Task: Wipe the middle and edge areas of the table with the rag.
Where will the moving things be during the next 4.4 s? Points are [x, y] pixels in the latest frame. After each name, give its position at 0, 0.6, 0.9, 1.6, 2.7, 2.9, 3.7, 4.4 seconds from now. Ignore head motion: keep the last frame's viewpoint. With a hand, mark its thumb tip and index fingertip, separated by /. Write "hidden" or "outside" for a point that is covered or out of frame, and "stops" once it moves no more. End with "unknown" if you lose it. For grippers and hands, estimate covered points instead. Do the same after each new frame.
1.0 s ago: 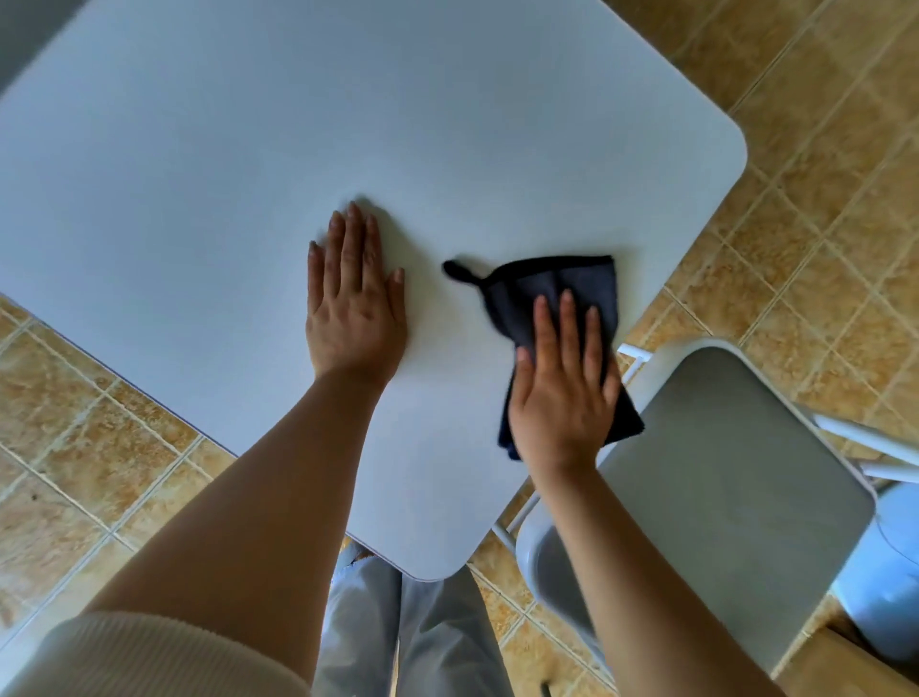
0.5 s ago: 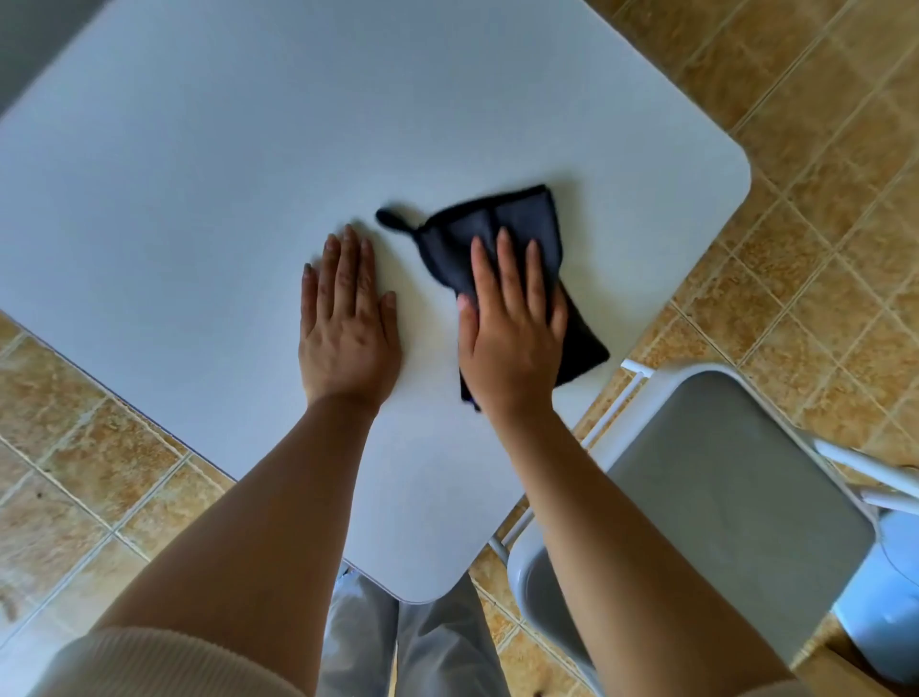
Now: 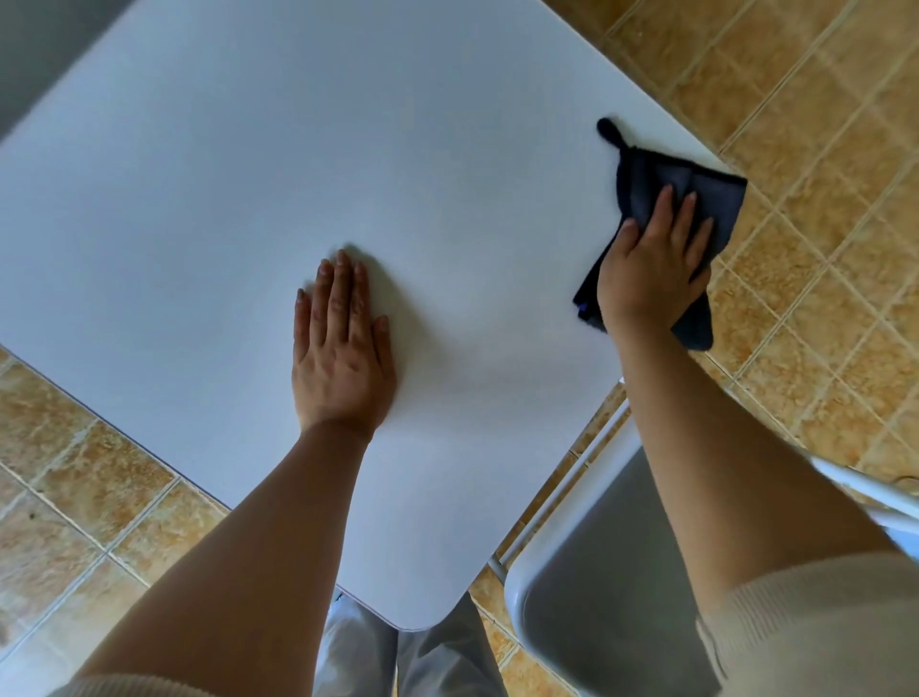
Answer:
dark gray rag with hanging loop: [663, 244] [629, 276] [593, 207] [394, 362] [350, 316] [328, 383] [226, 374] [319, 516]
left hand: [370, 315]/[342, 263] [369, 315]/[342, 264] [372, 315]/[342, 265] [244, 389]/[200, 348] [243, 451]/[193, 412] [243, 453]/[194, 413] [144, 489]/[90, 455] [310, 545]/[260, 493]
right hand: [636, 225]/[671, 195] [595, 264]/[621, 227] [542, 196]/[570, 154] [359, 374]/[361, 323] [302, 331]/[305, 280] [309, 401]/[300, 350] [199, 407]/[182, 357] [356, 523]/[361, 458]

